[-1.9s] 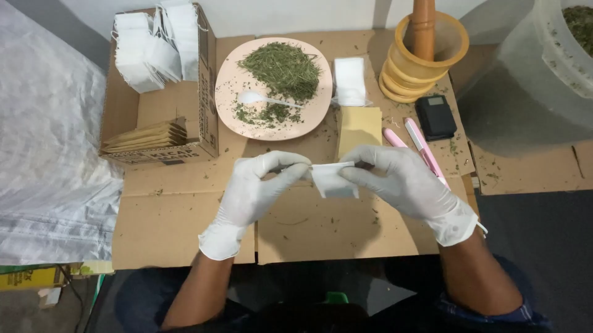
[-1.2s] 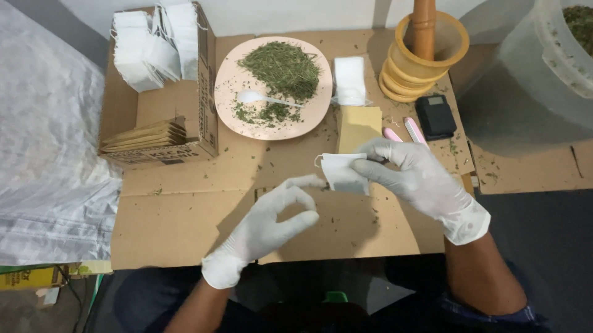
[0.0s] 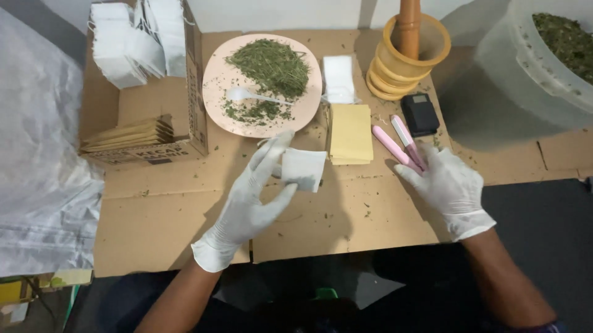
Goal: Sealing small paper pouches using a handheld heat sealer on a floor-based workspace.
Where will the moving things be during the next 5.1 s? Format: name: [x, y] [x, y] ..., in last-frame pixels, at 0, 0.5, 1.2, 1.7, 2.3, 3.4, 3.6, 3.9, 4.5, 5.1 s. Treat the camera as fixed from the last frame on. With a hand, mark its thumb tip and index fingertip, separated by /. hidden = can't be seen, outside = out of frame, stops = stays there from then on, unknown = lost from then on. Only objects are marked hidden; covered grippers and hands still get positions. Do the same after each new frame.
white filled tea bag: [303, 170] [301, 174] [321, 184] [328, 194] [326, 195] [317, 209] [316, 209] [315, 210] [307, 207] [315, 192]
pink handheld heat sealer: [406, 153] [424, 143] [350, 189] [350, 192] [350, 192] [331, 213] [331, 213] [327, 214] [321, 214] [330, 199]
left hand: [292, 190]/[289, 138] [290, 193]/[287, 144] [306, 206]/[314, 164] [309, 210]/[319, 167] [308, 207]/[315, 166] [303, 208]/[304, 206] [302, 206]/[306, 203] [300, 205]/[301, 202] [282, 186]/[295, 191] [295, 220]/[271, 136]
right hand: [398, 171]/[423, 159] [427, 165]/[443, 142] [362, 211]/[354, 177] [354, 210]/[349, 179] [347, 206]/[343, 178] [334, 228]/[330, 207] [332, 227]/[329, 206] [333, 228]/[327, 205] [332, 229]/[324, 203] [341, 218]/[335, 186]

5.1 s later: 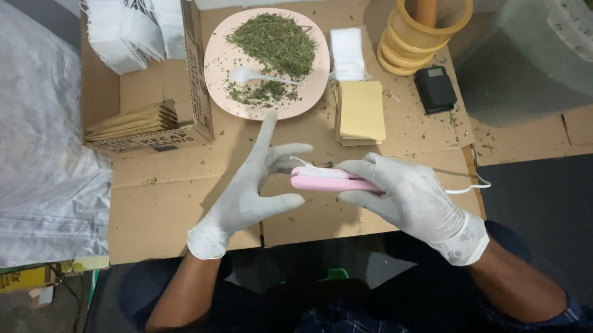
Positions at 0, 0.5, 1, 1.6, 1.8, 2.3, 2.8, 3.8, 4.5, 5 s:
white filled tea bag: [321, 173] [321, 171] [318, 175] [316, 179] [314, 160] [312, 155] [310, 159] [308, 159] [311, 151] [307, 160]
pink handheld heat sealer: [337, 180] [337, 178] [334, 173] [332, 168] [332, 152] [328, 141] [326, 142] [322, 144] [322, 145] [321, 151]
left hand: [300, 203]/[271, 114] [301, 188]/[288, 128] [302, 185]/[284, 125] [298, 184]/[290, 131] [292, 159]/[292, 140] [298, 153]/[301, 147] [301, 154]/[304, 154] [300, 152]/[301, 157] [302, 156]/[296, 128] [297, 157]/[292, 137]
right hand: [349, 200]/[342, 165] [349, 199]/[343, 164] [345, 196]/[340, 161] [346, 189]/[340, 157] [339, 166]/[338, 145] [330, 155]/[333, 135] [328, 154]/[329, 136] [324, 155]/[327, 135] [326, 157]/[327, 137] [324, 164]/[324, 141]

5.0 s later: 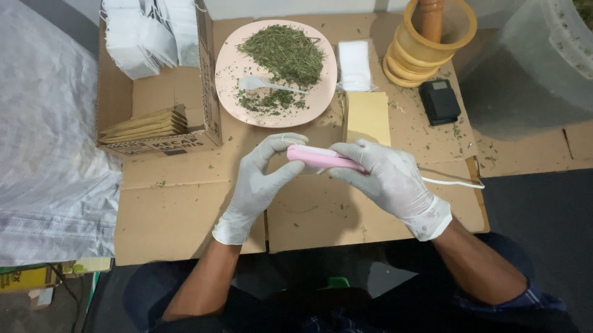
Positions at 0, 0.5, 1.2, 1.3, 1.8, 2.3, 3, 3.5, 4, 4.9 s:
white filled tea bag: [315, 167] [317, 155] [317, 156] [317, 155] [313, 168] [291, 146] [289, 143] [285, 141] [281, 141] [317, 174]
pink handheld heat sealer: [329, 159] [326, 158] [324, 158] [324, 158] [328, 156] [401, 122] [422, 140] [425, 147] stops
brown paper pouch: [368, 118] [368, 118] [368, 118] [368, 118] [368, 118] [368, 118] [368, 118] [368, 118] [371, 120] [308, 150]
left hand: [306, 164]/[301, 145] [304, 161]/[300, 144] [305, 163]/[301, 143] [305, 162]/[301, 143] [298, 161]/[303, 159] [278, 149]/[283, 142] [276, 148]/[282, 146] [273, 147]/[279, 146] [267, 145]/[274, 143] [300, 178]/[305, 175]
right hand: [331, 172]/[331, 150] [331, 174]/[330, 148] [329, 174]/[328, 148] [328, 174]/[329, 148] [331, 170]/[330, 146] [401, 137]/[405, 92] [413, 155]/[434, 125] [365, 160]/[365, 129] [376, 148]/[378, 140] [328, 163]/[323, 131]

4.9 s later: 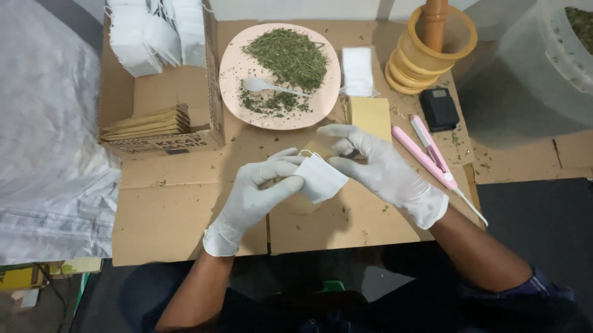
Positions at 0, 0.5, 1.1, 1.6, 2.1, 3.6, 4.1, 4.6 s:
white filled tea bag: [321, 178] [318, 172] [342, 145] [345, 157] [347, 168] [311, 161] hidden hidden
brown paper pouch: [316, 154] [307, 196] [277, 131] [329, 163] [315, 152] [298, 161] [312, 184] [316, 190]
left hand: [303, 181]/[309, 178] [295, 179]/[302, 176] [286, 161]/[290, 140] [339, 202]/[346, 183] [322, 204]/[320, 201] [300, 179]/[294, 193] [315, 204]/[316, 137] [325, 217]/[323, 143]
right hand: [330, 166]/[326, 135] [348, 159]/[340, 126] [358, 147]/[355, 143] [331, 148]/[338, 166] [344, 158]/[340, 155] [312, 179]/[321, 173] [327, 183]/[327, 183] [334, 185]/[335, 175]

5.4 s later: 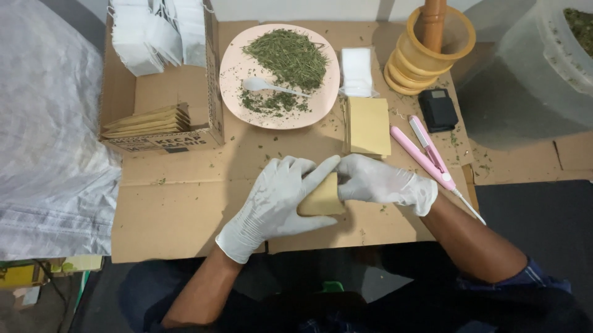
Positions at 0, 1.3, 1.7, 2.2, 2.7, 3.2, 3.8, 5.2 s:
white filled tea bag: hidden [350, 165] [334, 154] [320, 152] [325, 157] [319, 161] [310, 169] [308, 175]
brown paper pouch: [321, 196] [315, 186] [310, 181] [302, 174] [301, 176] [301, 174] [297, 174] [293, 175]
left hand: [332, 223]/[335, 158] [331, 212]/[319, 146] [331, 205]/[309, 137] [323, 192]/[298, 135] [320, 188]/[300, 139] [315, 185]/[301, 140] [312, 180]/[299, 144] [313, 175]/[294, 145]
right hand: [331, 201]/[336, 200] [357, 161]/[352, 149] [331, 163]/[334, 143] [326, 163]/[315, 147] [323, 161]/[325, 142] [319, 170]/[316, 155] [312, 185]/[303, 170] [311, 181]/[310, 175]

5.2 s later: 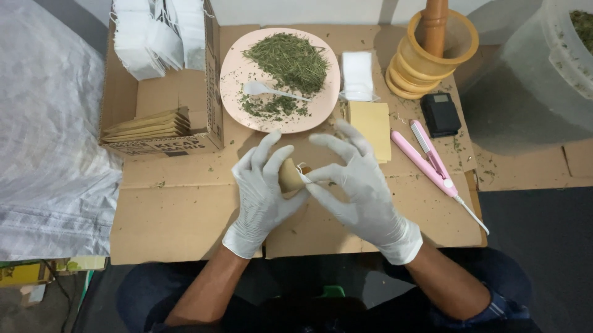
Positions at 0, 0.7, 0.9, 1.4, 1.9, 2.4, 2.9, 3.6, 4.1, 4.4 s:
brown paper pouch: [290, 177] [290, 174] [292, 175] [293, 176] [299, 178] [289, 164] [292, 175] [297, 185] [302, 196] [304, 185]
left hand: [311, 177]/[290, 147] [307, 177]/[288, 144] [307, 177]/[291, 144] [308, 176]/[296, 147] [312, 181]/[302, 151] [262, 151]/[284, 132] [291, 176]/[290, 166] [300, 197]/[299, 179] [309, 209]/[316, 184] [300, 195]/[310, 173]
right hand: [307, 183]/[306, 178] [309, 183]/[302, 158] [311, 180]/[306, 165] [309, 187]/[304, 172] [299, 196]/[301, 189] [311, 187]/[302, 176] [324, 202]/[306, 186] [322, 211]/[301, 192] [312, 223]/[287, 197] [316, 205]/[293, 186]

